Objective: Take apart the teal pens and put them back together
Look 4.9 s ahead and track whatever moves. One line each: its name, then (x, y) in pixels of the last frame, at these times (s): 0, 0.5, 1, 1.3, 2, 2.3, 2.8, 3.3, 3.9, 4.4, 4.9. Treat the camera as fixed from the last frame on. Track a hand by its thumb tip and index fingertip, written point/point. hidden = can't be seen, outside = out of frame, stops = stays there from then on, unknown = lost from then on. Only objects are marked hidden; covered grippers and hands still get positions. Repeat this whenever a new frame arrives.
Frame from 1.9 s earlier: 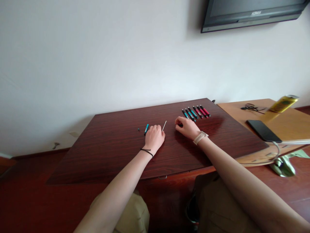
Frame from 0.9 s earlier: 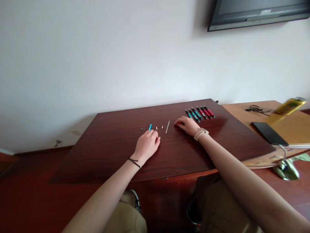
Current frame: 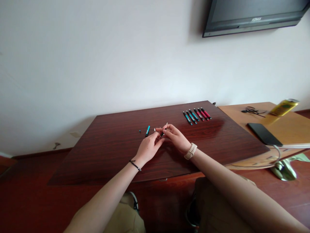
black pen grip section: (162, 134) (160, 140) (160, 136) (159, 140) (180, 119) (179, 122) stops
silver pen tip: hidden hidden (157, 136) (154, 139) (130, 131) stops
left hand: (162, 139)/(162, 139) (159, 142)/(155, 149) (157, 137)/(156, 138) (155, 133)/(151, 143) (130, 132)/(131, 131) (132, 132)/(133, 133) (131, 134)/(133, 131) (152, 149)/(155, 138) (166, 158)/(167, 139) stops
right hand: (164, 129)/(165, 130) (161, 138)/(164, 144) (161, 140)/(163, 138) (160, 143)/(160, 141) (180, 122)/(181, 120) (180, 125)/(180, 123) (180, 126)/(180, 119) (164, 148)/(159, 143) (160, 162)/(152, 153) stops

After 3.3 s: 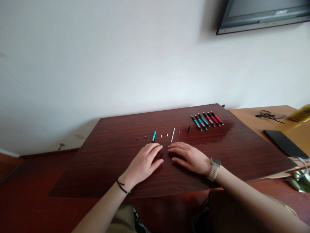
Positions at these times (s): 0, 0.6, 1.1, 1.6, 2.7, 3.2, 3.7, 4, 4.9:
black pen grip section: (189, 129) (189, 129) (189, 129) (189, 129) (190, 130) (184, 130) (171, 143) stops
silver pen tip: (138, 138) (138, 138) (138, 138) (138, 138) hidden (150, 140) (167, 143) stops
left hand: (161, 160)/(164, 148) (177, 171)/(178, 150) (176, 171)/(177, 150) (176, 171)/(177, 150) (138, 140)/(140, 139) (150, 139)/(150, 138) (165, 144)/(165, 143) stops
right hand: (174, 160)/(168, 153) (170, 175)/(160, 164) (170, 175)/(160, 164) (170, 175)/(160, 164) (187, 133)/(187, 128) (182, 134)/(184, 129) (171, 145)/(171, 142) stops

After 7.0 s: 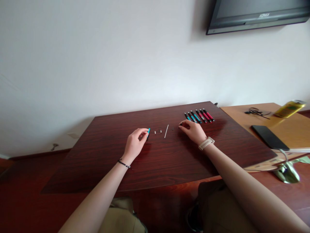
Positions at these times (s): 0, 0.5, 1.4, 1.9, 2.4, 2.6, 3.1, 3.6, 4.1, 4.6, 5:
teal pen barrel: (148, 133) (148, 133) (148, 133) (148, 133) (147, 133) (147, 133) (146, 133) (143, 137) (144, 140) (146, 139) (147, 138)
white pen click plunger: (155, 132) (155, 132) hidden hidden (152, 139) (152, 139) (153, 139) (153, 130) (156, 132) (156, 133) (158, 131)
left hand: (147, 134)/(149, 132) (145, 134)/(148, 132) (154, 136)/(158, 136) (151, 138)/(152, 137) (151, 137)/(151, 140) (151, 138)/(151, 140) (152, 138)/(153, 140) (152, 132)/(151, 132) (153, 134)/(154, 133) (153, 134)/(155, 134) (153, 135)/(154, 131)
right hand: (180, 127)/(181, 127) (181, 130)/(182, 130) (167, 130)/(165, 126) (161, 133)/(157, 134) (157, 133)/(156, 129) (157, 132)/(160, 124) (159, 130)/(161, 120) (160, 131)/(162, 120) (158, 134)/(159, 122) stops

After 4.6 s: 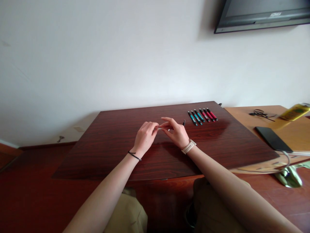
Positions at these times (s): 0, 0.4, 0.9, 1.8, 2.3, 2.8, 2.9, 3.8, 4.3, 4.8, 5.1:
teal pen barrel: (153, 130) (153, 130) (154, 130) (162, 127) (157, 125) (150, 129) (151, 134) (162, 148) (158, 140) (150, 133) (149, 132)
white pen click plunger: (160, 128) (162, 126) (164, 124) (161, 134) (160, 139) (160, 139) (153, 150) (158, 147) (161, 145) (159, 138) (159, 138)
small white pen cam: (163, 126) (164, 125) (165, 123) hidden hidden hidden hidden hidden (163, 134) (161, 137) (160, 137)
left hand: (157, 129)/(159, 129) (158, 130)/(158, 126) (150, 133)/(150, 134) (157, 131)/(159, 129) (154, 130)/(153, 129) (152, 135)/(151, 136) (154, 142)/(152, 141) (160, 151)/(159, 151) (158, 144)/(155, 145) (157, 138)/(151, 139) (157, 138)/(150, 139)
right hand: (163, 129)/(161, 119) (163, 129)/(163, 118) (167, 124)/(169, 115) (169, 123)/(169, 117) (169, 123)/(169, 117) (158, 143)/(156, 142) (159, 143)/(157, 141) (165, 134)/(162, 131) (164, 134)/(163, 129) (163, 137)/(160, 131) (163, 137)/(159, 131)

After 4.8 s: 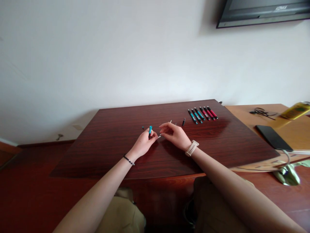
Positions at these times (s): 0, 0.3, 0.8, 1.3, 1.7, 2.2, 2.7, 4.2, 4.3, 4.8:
teal pen barrel: (150, 131) (149, 130) (150, 130) (152, 130) (156, 131) (157, 131) (162, 129) (167, 124) (167, 124) (160, 125)
white pen click plunger: (159, 137) (159, 136) (159, 135) (160, 130) hidden hidden hidden hidden hidden hidden
small dark pen end cap: (143, 127) (143, 127) (143, 127) (143, 127) (143, 127) (143, 127) hidden (163, 131) (162, 131) hidden
left hand: (158, 136)/(151, 137) (157, 136)/(150, 137) (158, 136)/(150, 137) (156, 134)/(152, 136) (156, 134)/(154, 137) (161, 132)/(158, 137) (152, 134)/(154, 130) (163, 133)/(161, 132) (163, 132)/(161, 132) (156, 128)/(156, 127)
right hand: (163, 135)/(160, 129) (164, 135)/(160, 129) (163, 135)/(159, 130) (163, 130)/(162, 124) (163, 129)/(162, 123) (162, 132)/(160, 123) (165, 126)/(167, 122) (172, 119)/(173, 117) (171, 120)/(172, 118) (167, 125)/(164, 121)

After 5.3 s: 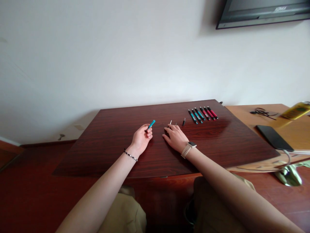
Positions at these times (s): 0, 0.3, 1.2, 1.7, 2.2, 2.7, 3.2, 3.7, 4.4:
teal pen barrel: (151, 125) (152, 126) (154, 127) (158, 127) (163, 128) (166, 127) (168, 127) (171, 127) (170, 132)
white ink refill: (170, 123) (167, 128) (168, 131) (169, 121) (173, 122) (179, 122) (178, 124) (179, 117) (172, 122)
small dark pen end cap: hidden hidden hidden hidden hidden (158, 129) (162, 128) (167, 133) (169, 136)
left hand: (150, 127)/(149, 127) (150, 127)/(149, 128) (151, 128)/(151, 128) (154, 129)/(154, 129) (159, 130)/(159, 129) (152, 136)/(154, 126) (155, 128)/(150, 124) (154, 126)/(150, 126) (155, 128)/(154, 127)
right hand: (164, 135)/(164, 130) (166, 133)/(165, 135) (169, 134)/(167, 133) (168, 121)/(166, 123) (169, 120)/(160, 124) (174, 117)/(169, 124) (173, 119)/(172, 125) (174, 117)/(169, 125) (167, 123)/(166, 129)

